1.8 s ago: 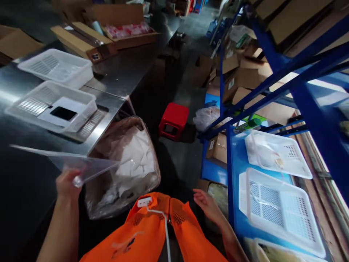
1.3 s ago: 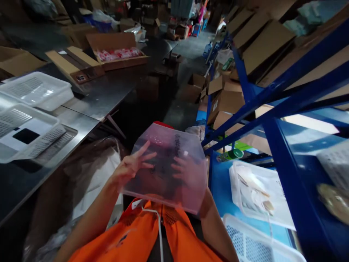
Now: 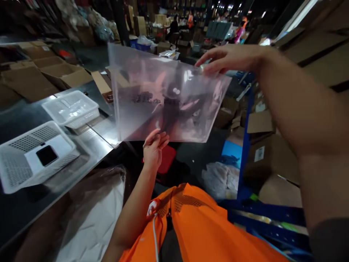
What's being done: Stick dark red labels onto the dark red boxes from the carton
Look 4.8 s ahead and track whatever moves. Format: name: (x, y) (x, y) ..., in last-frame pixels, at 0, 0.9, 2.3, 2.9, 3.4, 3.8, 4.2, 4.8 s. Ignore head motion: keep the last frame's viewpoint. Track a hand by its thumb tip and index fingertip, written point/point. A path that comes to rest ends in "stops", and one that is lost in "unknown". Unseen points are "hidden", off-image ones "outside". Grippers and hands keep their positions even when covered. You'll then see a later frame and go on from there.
empty clear plastic bag: (166, 98) (233, 81) hidden (209, 87) (206, 89) (200, 86) (201, 79) (215, 72)
left hand: (161, 134)/(158, 130) (220, 96)/(217, 95) (221, 95)/(220, 98) (215, 95)/(212, 101) unknown
right hand: (209, 65)/(198, 67) (253, 83)/(250, 82) unknown

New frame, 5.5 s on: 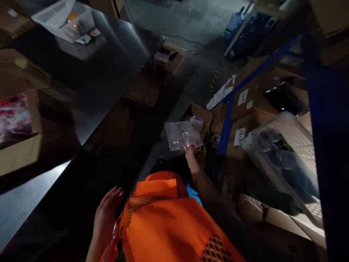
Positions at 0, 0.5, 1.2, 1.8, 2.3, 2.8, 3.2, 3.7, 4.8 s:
empty clear plastic bag: (183, 135) (191, 129) stops

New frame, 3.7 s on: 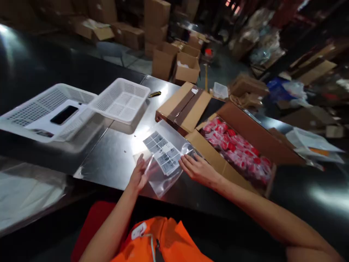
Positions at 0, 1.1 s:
left hand: (142, 160)/(141, 153) outside
right hand: (186, 166)/(178, 162) outside

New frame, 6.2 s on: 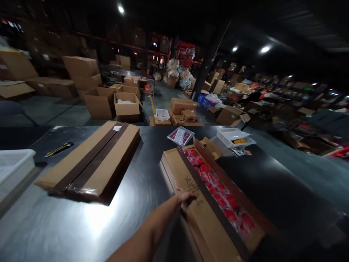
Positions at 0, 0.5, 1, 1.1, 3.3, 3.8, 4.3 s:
carton of dark red boxes: (94, 160) (94, 160) (94, 160) (94, 160) (113, 208) (105, 213) (105, 217)

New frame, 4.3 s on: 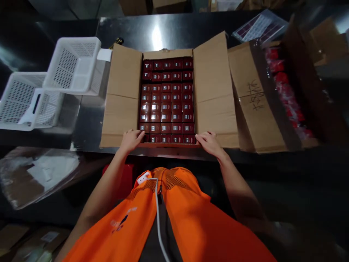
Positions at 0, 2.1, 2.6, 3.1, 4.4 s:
carton of red wrapped packets: (278, 95) (278, 87) (263, 96) (260, 105) (295, 94)
small dark red box: (189, 139) (189, 139) (189, 139) (189, 139) (198, 131)
right hand: (194, 136)/(196, 144) (272, 113)/(265, 118) (271, 92)/(272, 91) (285, 73)/(295, 72) (216, 140)/(211, 121)

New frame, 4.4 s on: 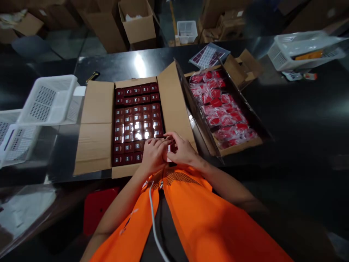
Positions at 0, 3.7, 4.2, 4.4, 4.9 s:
small dark red box: (166, 145) hidden (161, 157) (164, 149) (168, 160)
right hand: (168, 153)/(163, 137) (217, 122)/(234, 105) (187, 154)/(193, 132) (171, 160)/(178, 134) (164, 160)/(163, 150)

